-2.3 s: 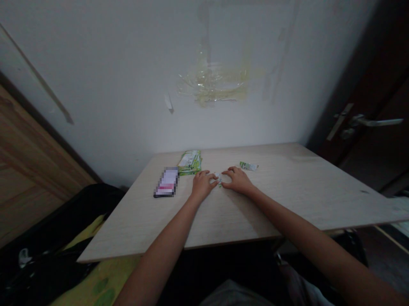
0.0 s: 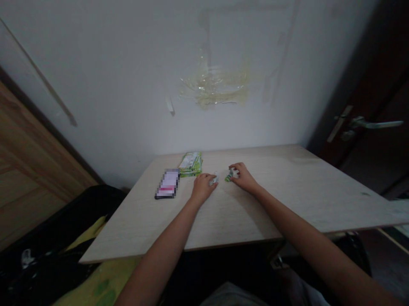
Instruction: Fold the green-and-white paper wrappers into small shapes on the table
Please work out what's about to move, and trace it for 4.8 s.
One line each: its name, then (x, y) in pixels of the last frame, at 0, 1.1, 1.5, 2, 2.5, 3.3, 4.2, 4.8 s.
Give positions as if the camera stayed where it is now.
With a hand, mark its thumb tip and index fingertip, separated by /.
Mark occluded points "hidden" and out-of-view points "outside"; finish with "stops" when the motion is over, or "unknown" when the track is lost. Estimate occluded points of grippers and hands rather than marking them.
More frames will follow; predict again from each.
folded green-and-white wrapper strip: (231, 175) (230, 177) (228, 178) (225, 179) (224, 179) (222, 180) stops
right hand: (231, 178)/(229, 168) (228, 183)/(228, 171) (225, 185)/(224, 172) (224, 186)/(223, 173) (224, 186)/(223, 174) (223, 188)/(221, 175) (224, 188)/(221, 171) (223, 188)/(219, 172)

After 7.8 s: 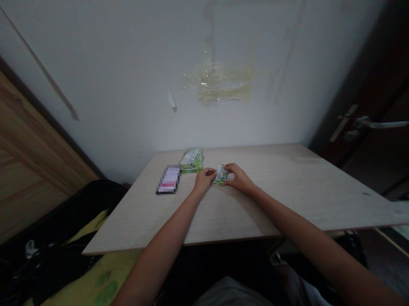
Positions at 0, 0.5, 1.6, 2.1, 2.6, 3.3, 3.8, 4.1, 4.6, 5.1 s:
right hand: (223, 185)/(223, 170) (222, 187)/(222, 171) (221, 186)/(220, 171) (221, 185)/(220, 170) (222, 184)/(221, 169) (222, 184)/(224, 170) (228, 177)/(229, 173) (229, 178)/(229, 171) stops

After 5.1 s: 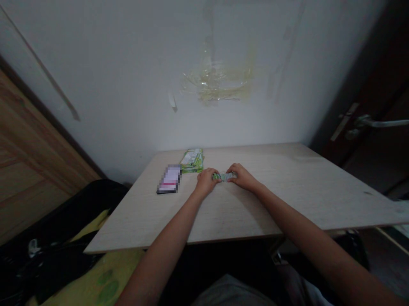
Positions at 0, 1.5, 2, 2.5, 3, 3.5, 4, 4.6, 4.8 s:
folded green-and-white wrapper strip: (224, 177) (224, 177) (224, 178) (224, 178) (225, 176) (224, 176) (234, 169) (242, 166) (241, 166)
right hand: (229, 180)/(227, 176) (229, 181)/(226, 175) (229, 180)/(226, 176) (229, 180)/(227, 176) (231, 177)/(226, 173) (227, 176)/(223, 172) (239, 170)/(232, 166) (242, 168)/(238, 167) (241, 169)/(237, 166)

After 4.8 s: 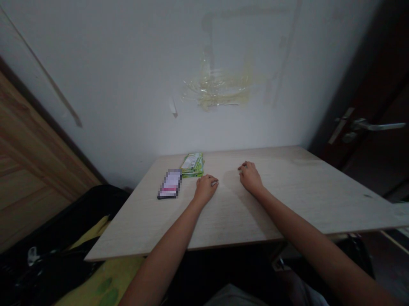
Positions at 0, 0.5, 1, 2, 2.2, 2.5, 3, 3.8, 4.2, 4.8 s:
green-and-white paper wrapper sheet: (192, 162) (192, 162) (193, 162) (201, 165) (202, 166) (204, 167) (215, 173) (219, 179) stops
left hand: (217, 183)/(219, 182) (216, 182)/(217, 180) (208, 178)/(202, 171) (205, 177)/(205, 171) (204, 177)/(205, 174) (204, 175)/(205, 176) (220, 180)/(220, 181) (215, 182)/(216, 179) (215, 183)/(217, 179) (215, 186)/(215, 180)
right hand: (242, 172)/(237, 170) (227, 183)/(221, 179) (227, 183)/(222, 179) (228, 183)/(222, 179) (227, 183)/(222, 179) (228, 183)/(222, 179) (228, 183)/(222, 176) (226, 186)/(223, 179) (223, 189)/(221, 179) (222, 187)/(220, 179)

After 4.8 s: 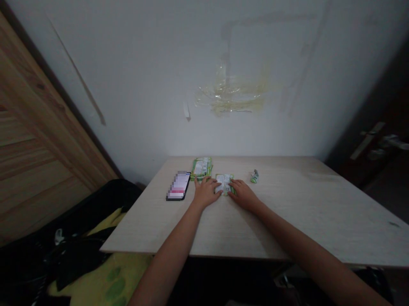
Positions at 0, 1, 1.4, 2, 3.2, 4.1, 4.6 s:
green-and-white paper wrapper sheet: (224, 184) (227, 183) (227, 183) (231, 184) (227, 188) (231, 188) (230, 188)
left hand: (222, 192)/(222, 185) (228, 193)/(227, 188) (228, 192)/(226, 188) (223, 187)/(222, 177) (224, 190)/(227, 188) (227, 195)/(229, 193) (226, 195)/(228, 193)
right hand: (229, 193)/(227, 185) (233, 194)/(229, 186) (239, 192)/(230, 186) (238, 186)/(239, 173) (232, 190)/(230, 188) (236, 189)/(231, 185) (235, 190)/(230, 184)

